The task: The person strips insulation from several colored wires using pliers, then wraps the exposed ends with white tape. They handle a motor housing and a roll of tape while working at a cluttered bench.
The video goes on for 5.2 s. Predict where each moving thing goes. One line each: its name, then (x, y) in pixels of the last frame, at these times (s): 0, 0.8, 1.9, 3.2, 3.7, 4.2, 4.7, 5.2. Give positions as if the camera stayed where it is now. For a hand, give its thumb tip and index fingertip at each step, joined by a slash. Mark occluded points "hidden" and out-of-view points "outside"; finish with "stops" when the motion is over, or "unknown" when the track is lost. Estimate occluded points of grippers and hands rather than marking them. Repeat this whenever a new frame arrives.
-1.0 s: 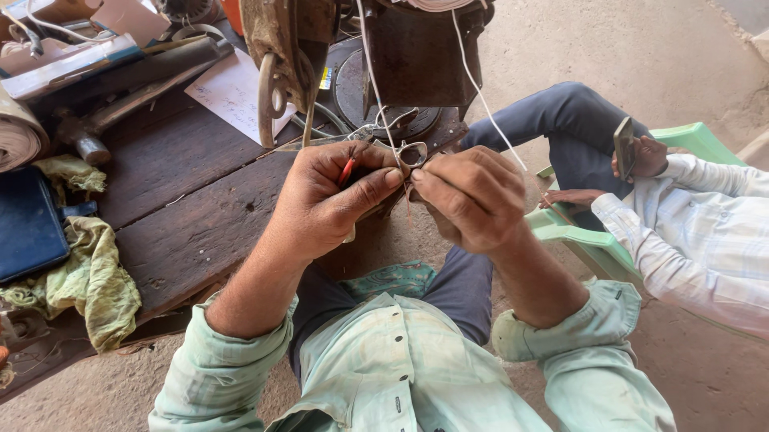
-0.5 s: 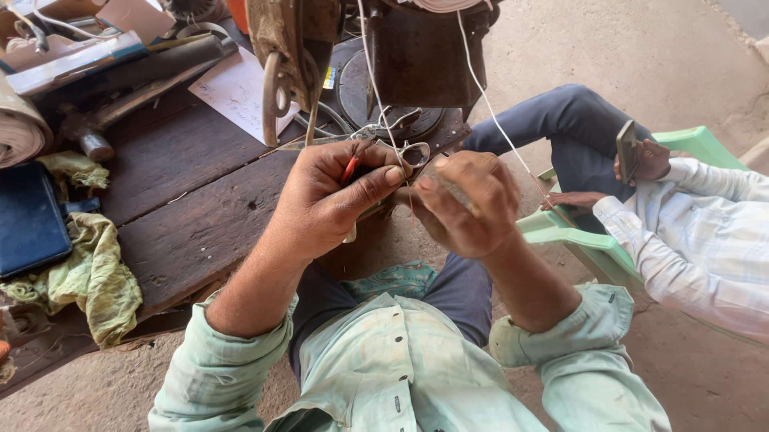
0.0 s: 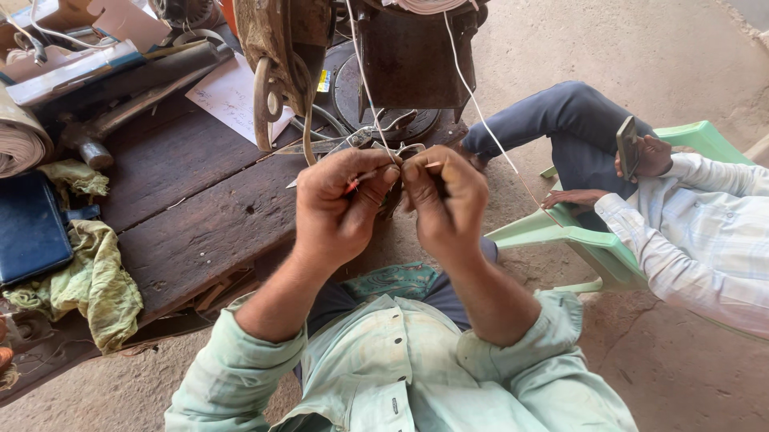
white wire with bare copper end: (369, 96) (370, 103) (366, 104) (347, 84) (357, 95) (357, 98) (358, 103) (355, 108)
short cable with red and colored wires: (353, 184) (346, 189) (342, 186) (335, 189) (342, 186) (342, 182) (338, 183) (333, 184)
left hand: (393, 169)/(393, 161) (387, 178)/(392, 173) (382, 182)/(388, 175) (374, 178)/(376, 173) (381, 181)/(385, 174) (381, 178)/(386, 173) (374, 176)/(377, 170) (371, 181)/(374, 176)
right hand: (400, 167)/(406, 168) (406, 181)/(410, 172) (408, 185)/(426, 183) (406, 188)/(393, 190) (405, 186)/(415, 177) (414, 182)/(407, 170) (399, 178)/(396, 183) (386, 207)/(411, 174)

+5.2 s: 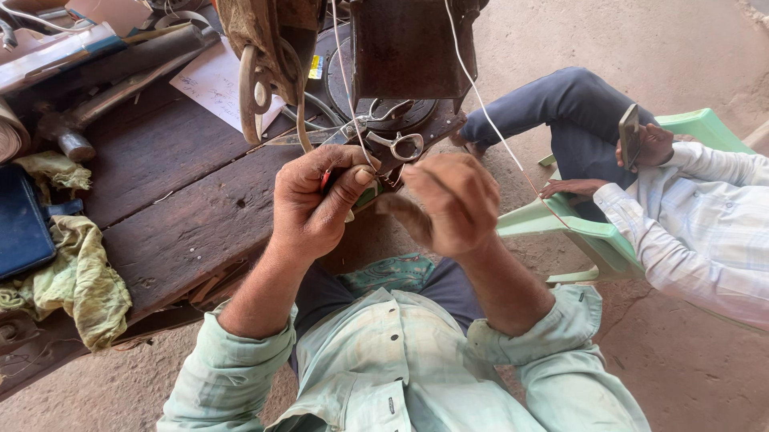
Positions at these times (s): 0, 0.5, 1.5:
right hand: (382, 202)/(408, 167) (391, 183)/(386, 185) (392, 185)/(406, 172)

